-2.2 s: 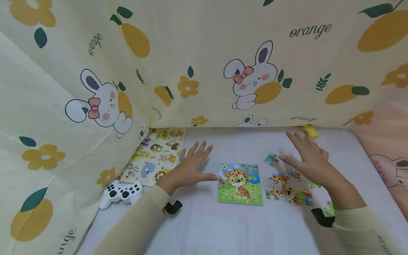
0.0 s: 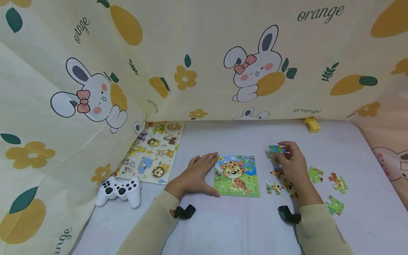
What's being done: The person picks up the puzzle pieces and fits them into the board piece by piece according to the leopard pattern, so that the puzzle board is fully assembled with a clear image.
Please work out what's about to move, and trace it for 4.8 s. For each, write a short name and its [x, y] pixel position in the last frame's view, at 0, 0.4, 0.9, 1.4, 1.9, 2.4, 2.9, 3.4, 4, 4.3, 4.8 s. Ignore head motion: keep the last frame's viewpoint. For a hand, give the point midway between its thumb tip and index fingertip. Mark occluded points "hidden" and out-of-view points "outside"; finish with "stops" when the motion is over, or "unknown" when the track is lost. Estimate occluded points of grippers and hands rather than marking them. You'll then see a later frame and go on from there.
blue puzzle piece with leaves: [275, 150] [257, 157] [249, 165] stops
right hand: [280, 147] [264, 155] [249, 165] [250, 170] [244, 174] [245, 172] [254, 163] [298, 142] [306, 150] [294, 161] [296, 161]

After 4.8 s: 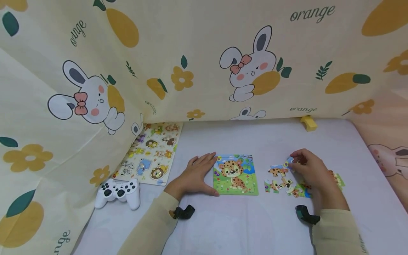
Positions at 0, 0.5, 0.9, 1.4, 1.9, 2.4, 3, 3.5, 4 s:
blue puzzle piece with sun: [291, 162] [278, 159] [250, 163] [226, 164] [222, 163] stops
right hand: [293, 159] [281, 153] [256, 157] [232, 164] [226, 177] [224, 176] [233, 165] [274, 155] [294, 153]

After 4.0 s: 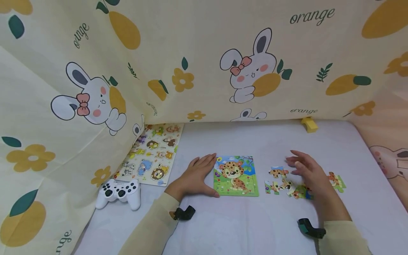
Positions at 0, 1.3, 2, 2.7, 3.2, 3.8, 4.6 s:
leopard forehead puzzle piece: [279, 172] [278, 168] [254, 170] [237, 164] [235, 162] stops
right hand: [295, 155] [279, 165] [259, 166] [244, 160] [243, 159] [228, 178] [229, 177]

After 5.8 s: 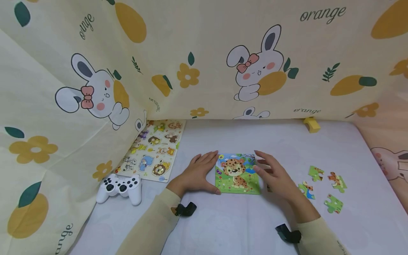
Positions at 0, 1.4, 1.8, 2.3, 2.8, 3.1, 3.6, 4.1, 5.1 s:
puzzle piece with butterfly and cheek: hidden [272, 177] [273, 173] [257, 171] [234, 173] [226, 171] [224, 171] stops
right hand: [258, 160] [271, 176] [272, 168] [260, 170] [244, 172] [236, 169] [232, 175] [227, 181] [227, 184]

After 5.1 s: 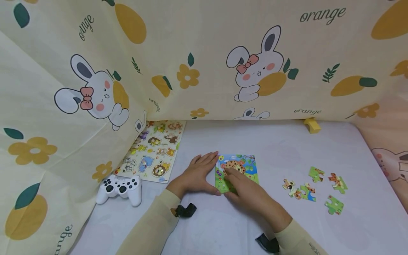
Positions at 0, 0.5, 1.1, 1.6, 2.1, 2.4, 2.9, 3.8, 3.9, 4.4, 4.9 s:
green grass puzzle piece: [316, 174] [316, 174] [316, 174] [316, 174] [316, 174] [315, 176] [314, 176] [277, 166] [274, 166] [261, 165] [249, 181]
right hand: [227, 185] [228, 183] [242, 173] [291, 161] [321, 164] [314, 175] [313, 171] [281, 161] [276, 161] [266, 162] [254, 180]

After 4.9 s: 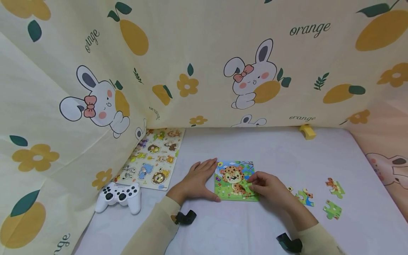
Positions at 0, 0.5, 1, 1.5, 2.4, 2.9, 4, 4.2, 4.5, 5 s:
green grass puzzle piece: [247, 186] [251, 190] [253, 194] stops
leopard face puzzle piece: [290, 190] [290, 190] [290, 190] [290, 190] [290, 190] [290, 190] [291, 189] [284, 184] [263, 180] [235, 174]
right hand: [252, 185] [252, 192] [250, 196] [249, 198] [303, 170] [288, 189] [289, 187] [283, 181] [266, 177] [243, 172]

